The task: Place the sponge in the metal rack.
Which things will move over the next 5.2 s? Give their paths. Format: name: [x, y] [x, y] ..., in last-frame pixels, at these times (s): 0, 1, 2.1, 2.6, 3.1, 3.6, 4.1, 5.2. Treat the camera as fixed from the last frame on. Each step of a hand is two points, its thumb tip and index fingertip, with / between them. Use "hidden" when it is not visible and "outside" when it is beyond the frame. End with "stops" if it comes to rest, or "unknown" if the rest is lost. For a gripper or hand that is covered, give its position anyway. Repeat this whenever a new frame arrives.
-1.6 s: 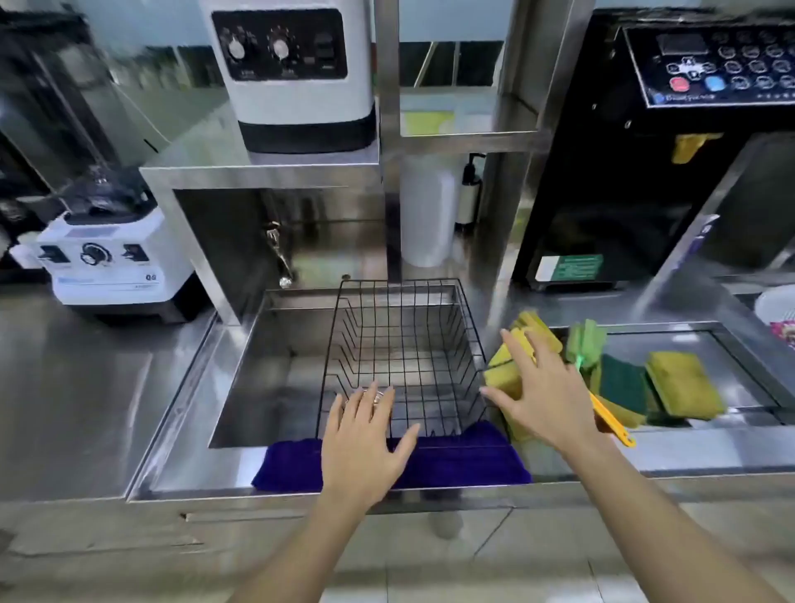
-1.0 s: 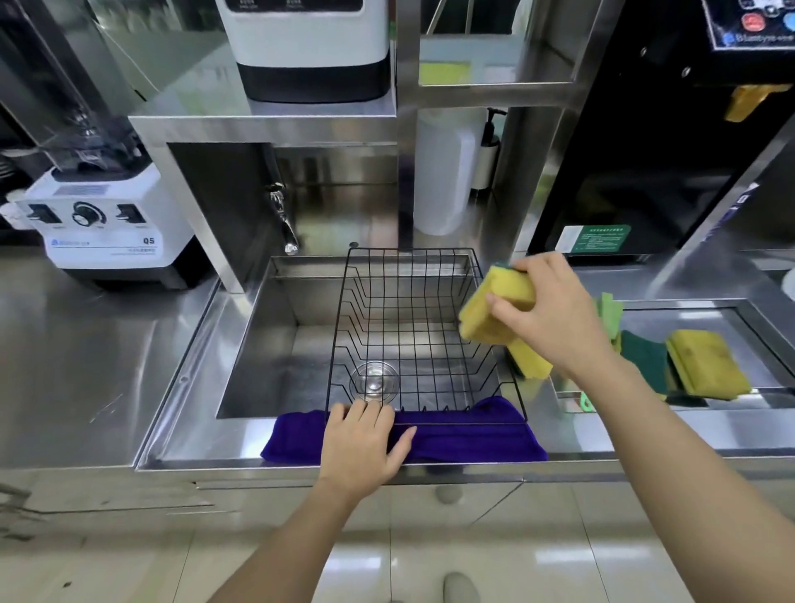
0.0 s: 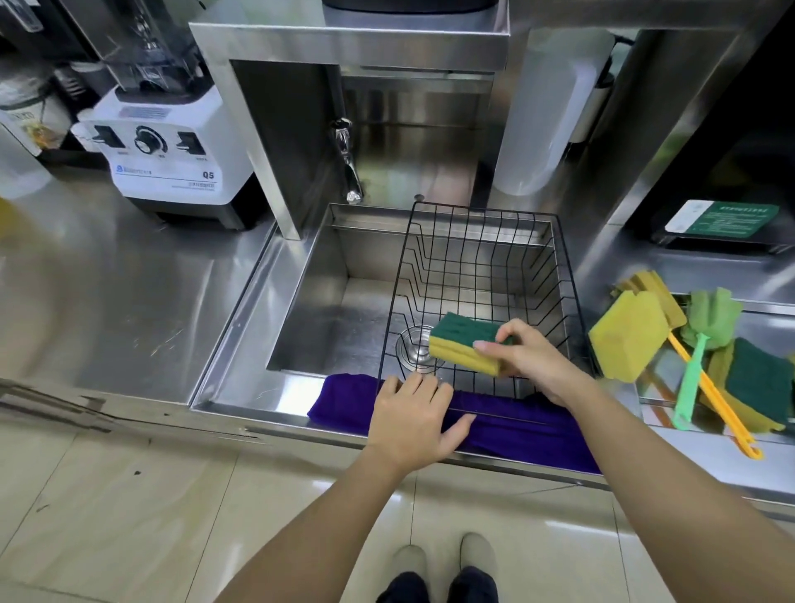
green and yellow sponge: [470, 343] [445, 365] stops
dark green and yellow sponge: [629, 334] [629, 334] [487, 298] [445, 316] stops
green and yellow sponge: [753, 384] [753, 384] [753, 384] [753, 384] [753, 384] [753, 384] [753, 384] [637, 265]
left hand: [467, 404]/[437, 394] [485, 409]/[463, 378] [452, 400]/[437, 387] [453, 400]/[443, 371] [454, 400]/[441, 373] [473, 406]/[454, 378] [583, 435]/[550, 416] [482, 391]/[457, 387]
right hand: [473, 352]/[494, 344] [560, 306]/[576, 279] [494, 289]/[503, 292] [454, 300]/[459, 309] [452, 312]/[461, 322] [514, 319]/[516, 311] [759, 358]/outside [645, 275]/[668, 254]

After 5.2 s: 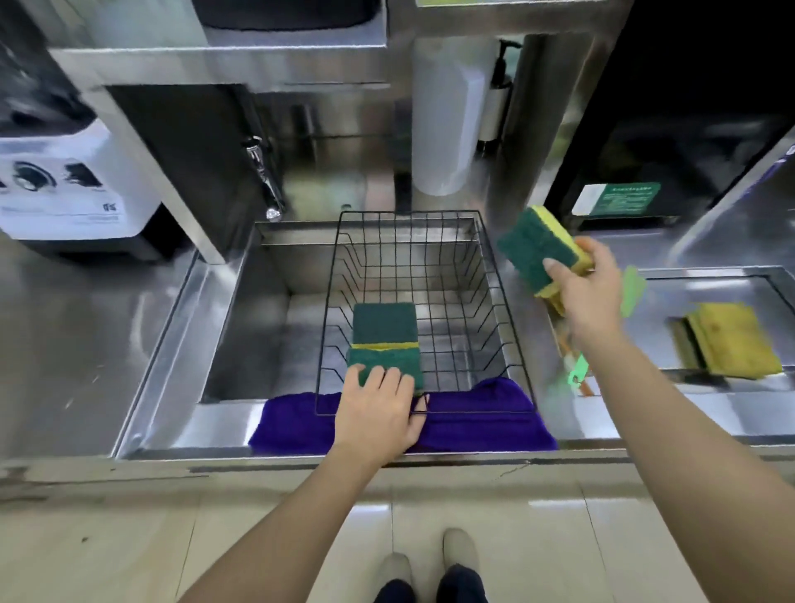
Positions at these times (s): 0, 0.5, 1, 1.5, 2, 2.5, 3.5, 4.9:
green and yellow sponge: [543, 250] [415, 267] [384, 287] stops
green and yellow sponge: [733, 339] [733, 339] [733, 339] [733, 339] [733, 339] [729, 329] [661, 324] [390, 240]
left hand: [421, 390]/[397, 390] [415, 389]/[394, 398] [414, 387]/[394, 399] [414, 391]/[394, 402] [501, 421]/[474, 399] [544, 409]/[511, 384] [508, 407]/[487, 371] [463, 405]/[429, 380]
right hand: [550, 258]/[568, 237] [432, 263]/[434, 248] [399, 280]/[404, 276] [406, 279]/[423, 271] [539, 266]/[545, 255] [682, 338]/[731, 320] [630, 314]/[669, 326] [397, 253]/[407, 222]

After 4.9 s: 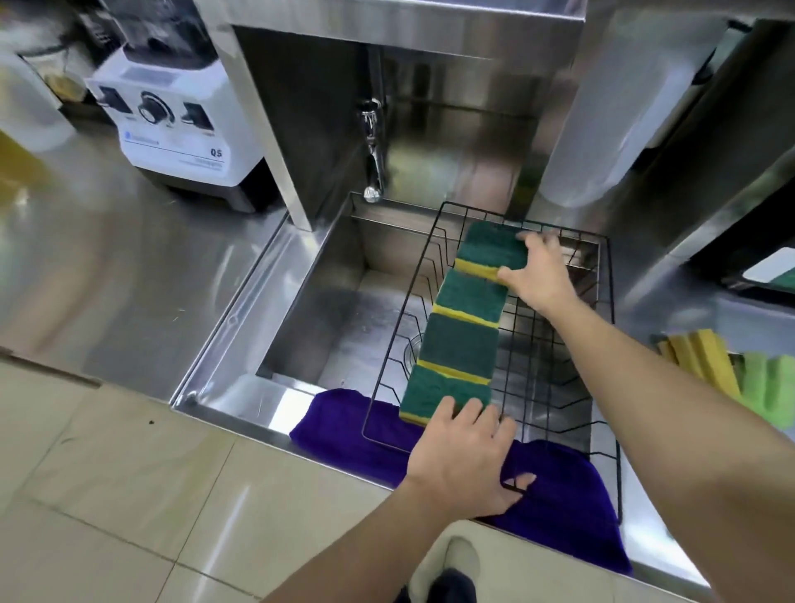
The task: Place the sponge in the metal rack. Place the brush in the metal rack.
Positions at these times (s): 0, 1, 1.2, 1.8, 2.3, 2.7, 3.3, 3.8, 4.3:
green and yellow sponge: [492, 251] [479, 269] stops
green sponge brush: [766, 395] [766, 395] [766, 395] [766, 395] [765, 452] outside [590, 332] [523, 338] [516, 339]
left hand: [526, 475]/[493, 430] [524, 471]/[495, 432] [524, 469]/[495, 433] [540, 501]/[515, 459] [538, 498]/[510, 468] [538, 502]/[510, 467] [524, 490]/[509, 452] stops
right hand: [496, 268]/[517, 233] [482, 289]/[490, 262] [495, 295]/[501, 275] [702, 360]/[729, 350] [691, 441]/[773, 422] [790, 454]/outside [576, 317]/[614, 293] [513, 336]/[539, 313] [510, 334]/[536, 315]

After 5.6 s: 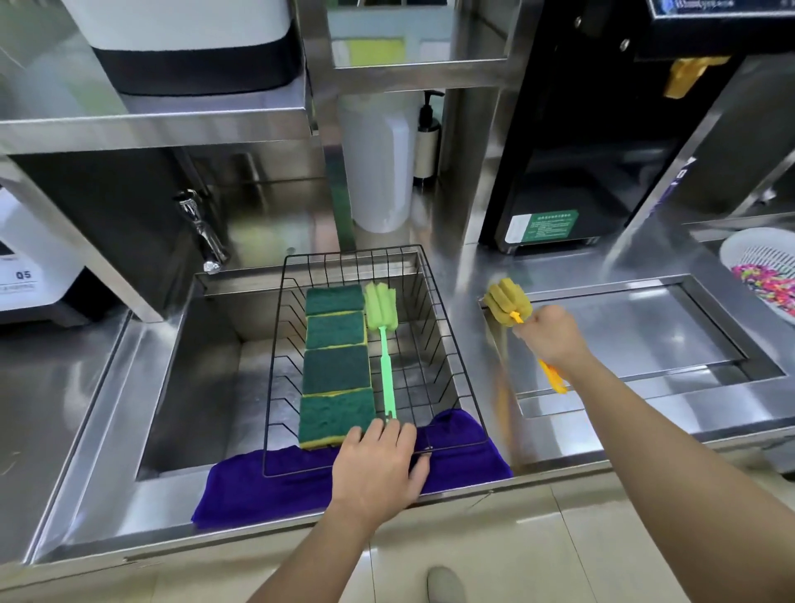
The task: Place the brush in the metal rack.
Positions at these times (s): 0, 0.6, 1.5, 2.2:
yellow sponge brush with orange handle: [524, 329] [408, 319] [404, 333] [404, 333]
left hand: [422, 449]/[401, 444] [422, 448]/[403, 445] [405, 380]/[396, 377] [396, 326]/[384, 279]
right hand: [519, 329]/[527, 343] [406, 318]/[412, 323] [400, 315]/[408, 287] [397, 325]/[397, 277]

